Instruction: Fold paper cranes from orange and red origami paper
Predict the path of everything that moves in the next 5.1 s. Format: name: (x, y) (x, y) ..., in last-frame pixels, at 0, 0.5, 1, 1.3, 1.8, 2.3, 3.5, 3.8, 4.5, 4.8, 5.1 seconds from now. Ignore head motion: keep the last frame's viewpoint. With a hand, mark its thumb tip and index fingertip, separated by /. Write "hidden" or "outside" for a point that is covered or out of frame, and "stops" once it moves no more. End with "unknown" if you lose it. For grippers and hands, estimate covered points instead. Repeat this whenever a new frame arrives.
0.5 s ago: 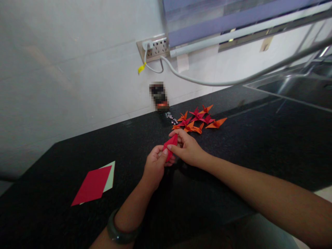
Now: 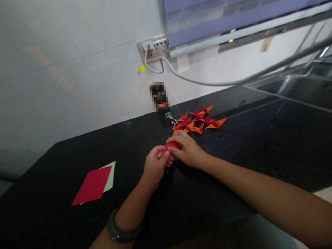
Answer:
partly folded red origami paper: (170, 148) (170, 149) (170, 150) (172, 150) (173, 154) (175, 160) (169, 150) (169, 151) (171, 149) (169, 153) (174, 163)
left hand: (172, 150)/(169, 151) (172, 151)/(171, 151) (171, 150)/(170, 152) (171, 151)/(171, 153) (174, 153)/(174, 154) (176, 158)/(176, 160) (171, 151)/(170, 151) (171, 152)/(171, 153) (171, 152)/(171, 153) (172, 153)/(172, 154) (177, 158)/(177, 161)
right hand: (171, 148)/(167, 144) (171, 149)/(166, 148) (170, 149)/(165, 148) (170, 150)/(167, 150) (168, 150)/(170, 152) (167, 154)/(172, 158) (169, 151)/(165, 151) (168, 151)/(169, 154) (171, 150)/(170, 149) (170, 147)/(171, 150) (168, 154)/(172, 157)

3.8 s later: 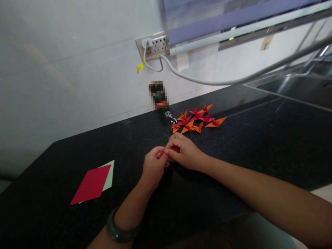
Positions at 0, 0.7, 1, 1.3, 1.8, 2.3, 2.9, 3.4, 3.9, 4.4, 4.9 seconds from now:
partly folded red origami paper: (169, 150) (170, 148) (168, 152) (173, 162) (172, 159) (168, 150) (167, 152) (167, 153) (167, 154) stops
left hand: (170, 151)/(170, 152) (170, 151)/(170, 152) (172, 152)/(171, 153) (176, 157)/(176, 160) (172, 152)/(173, 156) (171, 150)/(169, 150) stops

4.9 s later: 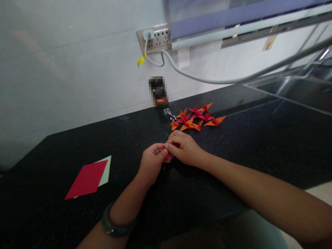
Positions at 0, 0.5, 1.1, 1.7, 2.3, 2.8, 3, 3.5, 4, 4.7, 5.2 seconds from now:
right hand: (167, 145)/(170, 151) (168, 145)/(166, 144) (168, 146)/(166, 147) stops

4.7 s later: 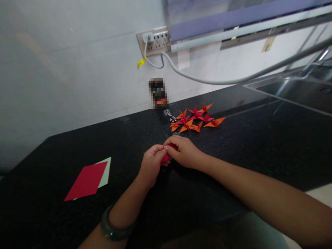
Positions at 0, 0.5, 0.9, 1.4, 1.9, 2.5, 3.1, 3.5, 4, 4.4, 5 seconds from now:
partly folded red origami paper: (167, 154) (167, 154) (166, 155) (167, 156) (169, 157) (168, 156) (168, 149) (166, 149) (166, 146) (166, 151) (164, 144)
left hand: (167, 150)/(169, 152) (167, 150)/(168, 152) (167, 150)/(169, 152) (168, 151)/(169, 154) (169, 152)/(171, 154) (168, 151)/(170, 153) (166, 146)/(168, 150) (164, 146)/(165, 150) (168, 146)/(167, 149) (170, 151)/(168, 153) (162, 143)/(160, 143)
right hand: (167, 148)/(164, 149) (168, 148)/(165, 149) (167, 148)/(165, 149) (167, 149)/(165, 150) (168, 149)/(167, 151) (167, 149)/(166, 150) (169, 142)/(167, 143) (164, 145)/(167, 145) (165, 141)/(172, 144) (165, 145)/(167, 146) (169, 139)/(170, 142)

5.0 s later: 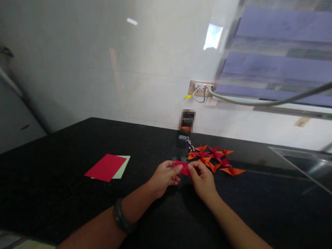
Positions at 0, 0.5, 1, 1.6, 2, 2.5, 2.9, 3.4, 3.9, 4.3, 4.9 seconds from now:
partly folded red origami paper: (182, 167) (180, 172) (179, 180) (182, 205) (176, 232) (176, 233) (177, 234) (176, 234) (176, 233) (174, 232) (178, 237)
left hand: (183, 166)/(178, 165) (182, 174)/(182, 172) (178, 177)/(179, 179) (180, 204)/(178, 209) (176, 244)/(180, 243) (175, 244)/(180, 245) (173, 239)/(175, 241) (170, 239)/(173, 242) (171, 237)/(173, 240) outside/(179, 246) outside
right hand: (189, 166)/(188, 168) (186, 171)/(184, 175) (183, 177)/(182, 179) (187, 205)/(187, 207) (184, 244)/(182, 245) (181, 245)/(178, 247) (182, 244)/outside (182, 246)/outside (183, 243)/outside (181, 242)/outside outside/(178, 244)

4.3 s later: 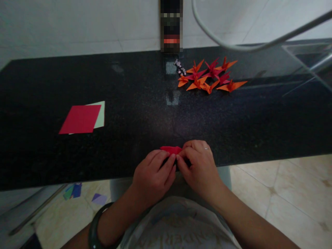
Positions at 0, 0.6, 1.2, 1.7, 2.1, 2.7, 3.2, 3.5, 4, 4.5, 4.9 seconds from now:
left hand: (173, 166)/(177, 158) (174, 167)/(176, 159) (177, 163)/(179, 147) (171, 158)/(177, 156) (174, 162)/(178, 157) (174, 157)/(177, 156) (171, 157)/(176, 156) (171, 156)/(175, 155) (173, 161)/(177, 157) stops
right hand: (179, 155)/(181, 160) (182, 167)/(177, 156) (184, 170)/(179, 164) (184, 163)/(177, 153) (181, 159)/(179, 157) (180, 158)/(178, 155) (179, 158)/(178, 157) (178, 156)/(176, 156) (179, 154)/(177, 156) (179, 154)/(178, 155) (179, 164)/(176, 159)

